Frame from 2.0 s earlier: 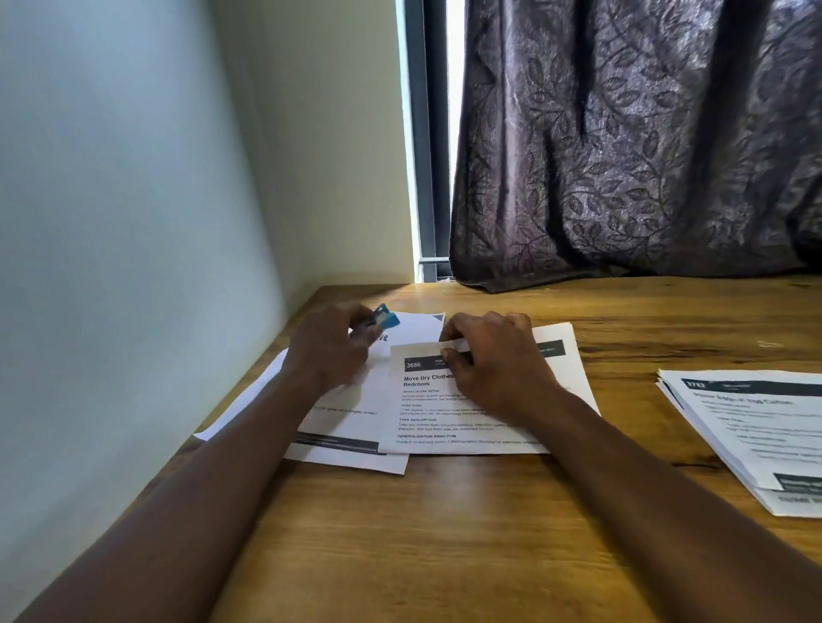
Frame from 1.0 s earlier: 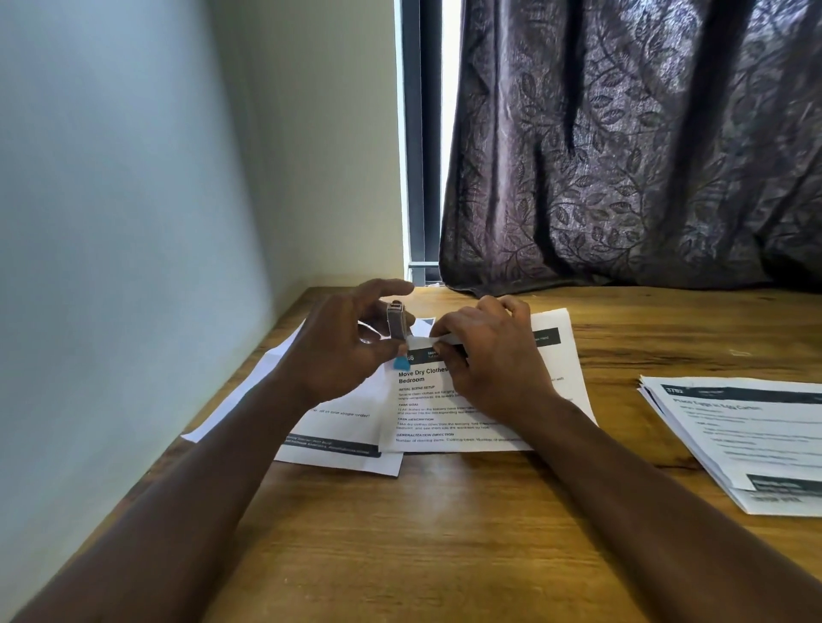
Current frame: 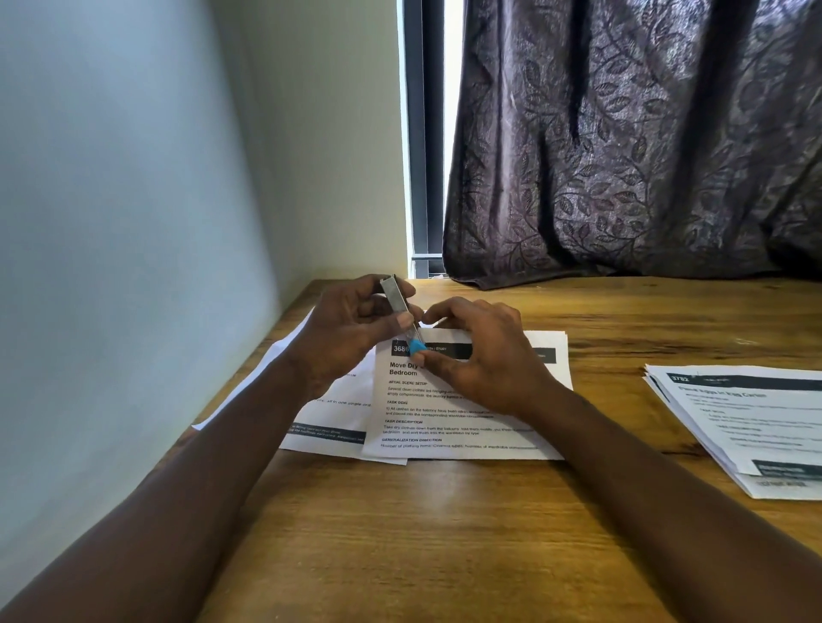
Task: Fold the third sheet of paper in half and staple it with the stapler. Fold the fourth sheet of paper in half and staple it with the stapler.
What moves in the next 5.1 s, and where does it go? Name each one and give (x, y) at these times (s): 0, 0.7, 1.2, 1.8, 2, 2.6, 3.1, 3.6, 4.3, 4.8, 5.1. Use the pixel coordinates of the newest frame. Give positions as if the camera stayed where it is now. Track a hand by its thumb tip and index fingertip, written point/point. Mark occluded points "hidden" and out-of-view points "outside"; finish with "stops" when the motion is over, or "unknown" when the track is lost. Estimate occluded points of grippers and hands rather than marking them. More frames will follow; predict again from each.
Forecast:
silver stapler with blue tips: (402, 312) (389, 307) (374, 330) (387, 348) (387, 348) (387, 348) (387, 348) (387, 348) (387, 348) (370, 341) (337, 304)
folded printed sheet with dark header: (467, 398) (462, 410) (470, 402) (487, 388) (528, 358) (751, 369) (740, 408) (746, 412) (772, 424) stops
left hand: (407, 314)/(409, 299) (398, 298)/(393, 290) (389, 336)/(360, 337) (427, 341)/(426, 330) (437, 321)/(442, 311) (687, 375)/(667, 298) outside/(740, 397) outside/(802, 450) (392, 356)/(371, 322) (374, 342)/(362, 345) (338, 299)/(331, 305)
right hand: (409, 352)/(425, 314) (420, 359)/(421, 323) (445, 343)/(437, 330) (470, 332)/(476, 279) (583, 335)/(635, 256) outside outside outside (460, 370)/(457, 343) (385, 364)/(414, 350) (401, 347)/(413, 350)

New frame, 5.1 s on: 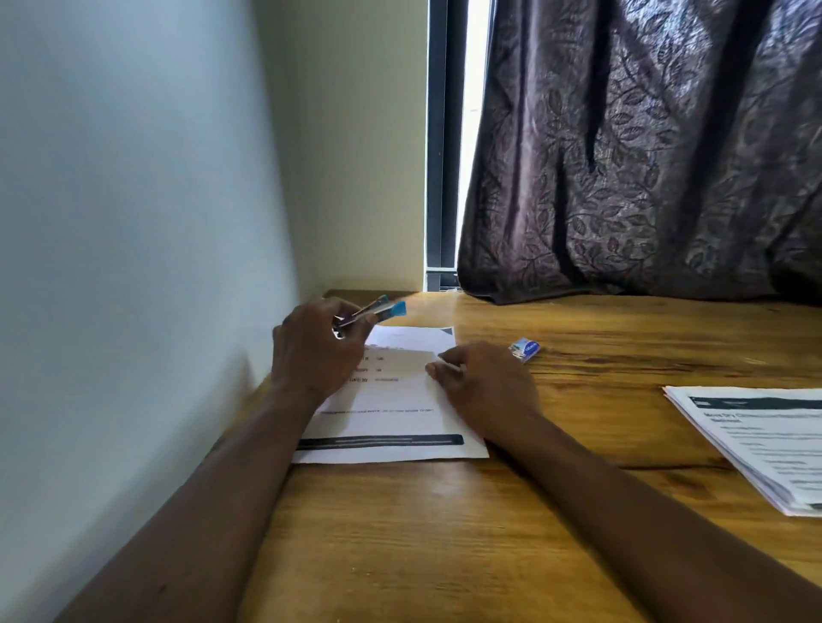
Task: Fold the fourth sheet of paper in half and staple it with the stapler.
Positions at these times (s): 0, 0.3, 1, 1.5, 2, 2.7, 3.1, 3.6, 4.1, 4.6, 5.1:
silver stapler with blue tips: (369, 315) (350, 304) hidden hidden hidden (381, 349) hidden hidden hidden hidden hidden
white blinkit sheet: (389, 392) (444, 341) (443, 316) (452, 310) (447, 296) (457, 311) (449, 325) (451, 358) (460, 379) (470, 400) (452, 418)
left hand: (371, 310)/(361, 316) (346, 301)/(343, 305) (351, 285)/(363, 291) (380, 309)/(368, 250) (369, 293)/(377, 268) (385, 301)/(381, 289) (391, 332)/(378, 269) (394, 306)/(376, 273) (391, 326)/(401, 313) (409, 354)/(415, 343) (409, 374)/(417, 360)
right hand: (430, 358)/(439, 361) (507, 300)/(506, 297) (517, 284)/(521, 269) (517, 291)/(524, 249) (519, 281)/(521, 249) (512, 310)/(517, 295) (500, 314)/(507, 298) (516, 323)/(511, 282) (506, 325)/(505, 300) (510, 336)/(511, 334) (443, 401)/(446, 373)

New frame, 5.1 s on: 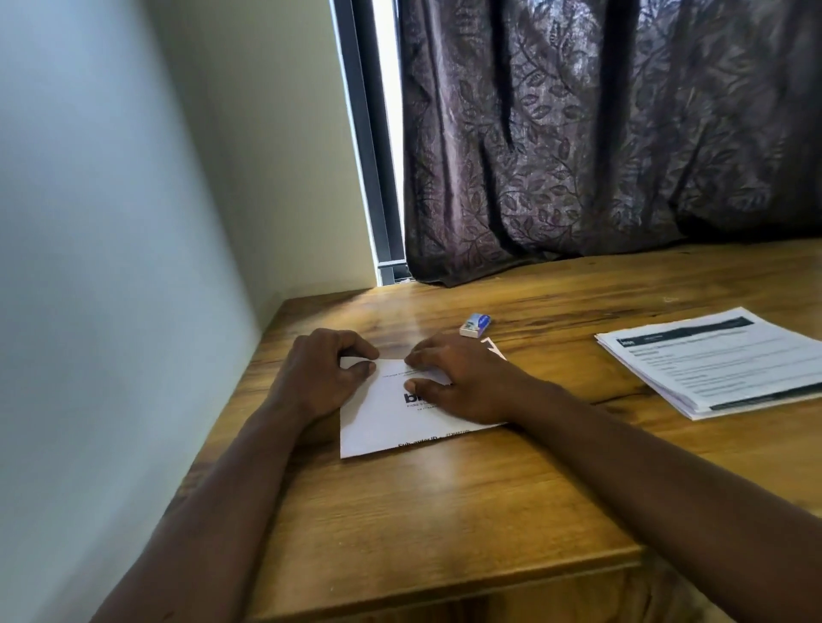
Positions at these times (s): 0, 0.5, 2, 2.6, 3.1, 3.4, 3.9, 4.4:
silver stapler with blue tips: hidden (338, 349) (387, 334) (367, 342) stops
white blinkit sheet: (421, 399) (418, 400) (420, 396) (437, 377) (440, 374) (438, 375) (436, 379) (431, 391)
left hand: (370, 365)/(377, 351) (345, 343)/(332, 331) (389, 335)/(373, 326) (373, 351)/(373, 322) (385, 343)/(379, 326) (379, 341)/(378, 333) (375, 343)/(376, 331) (383, 343)/(380, 336)
right hand: (405, 384)/(405, 358) (405, 382)/(402, 354) (391, 370)/(407, 344) (411, 340)/(406, 329) (416, 339)/(409, 334) (414, 341)/(406, 334) (382, 366)/(381, 324) (385, 366)/(382, 334)

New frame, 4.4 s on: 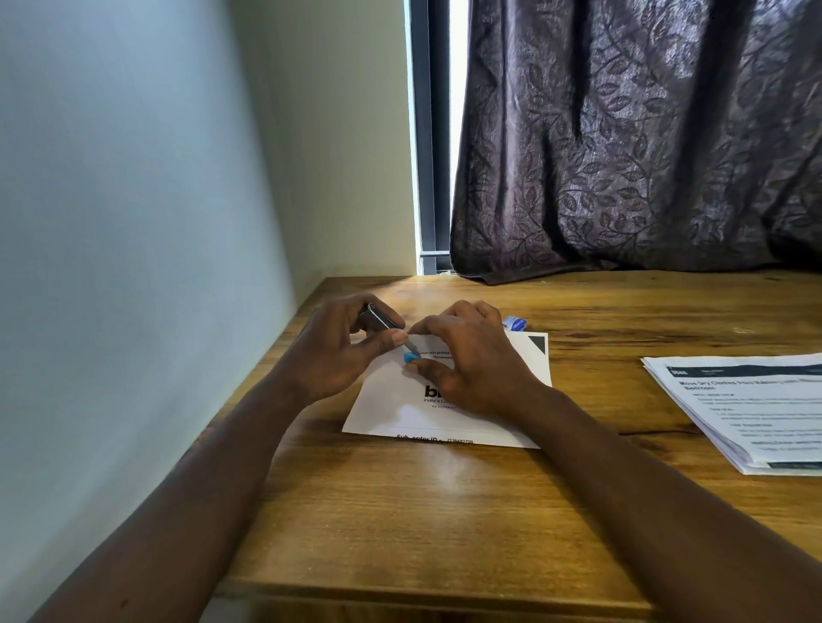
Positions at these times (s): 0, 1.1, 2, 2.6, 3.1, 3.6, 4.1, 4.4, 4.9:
silver stapler with blue tips: (390, 330) (351, 318) (357, 340) (361, 354) (361, 354) (361, 354) (361, 354) (366, 356) (489, 317)
white blinkit sheet: (450, 390) (448, 392) (540, 315) (809, 405) (797, 407) (793, 411) (811, 395) stops
small blue and white staple box: (512, 325) (512, 325) (512, 325) (512, 325) (512, 325) (512, 325) (512, 325) (504, 328) (623, 318)
left hand: (405, 333)/(404, 326) (371, 316)/(349, 312) (449, 297)/(447, 293) (728, 377)/(676, 315) outside/(717, 407) (814, 473)/(726, 412) (433, 347)/(406, 317) (380, 352)/(355, 326) (509, 307)/(488, 282)
right hand: (405, 357)/(408, 325) (429, 346)/(425, 329) (638, 296)/(688, 240) outside outside outside (604, 327)/(606, 307) (497, 324)/(501, 299) (626, 319)/(611, 286)

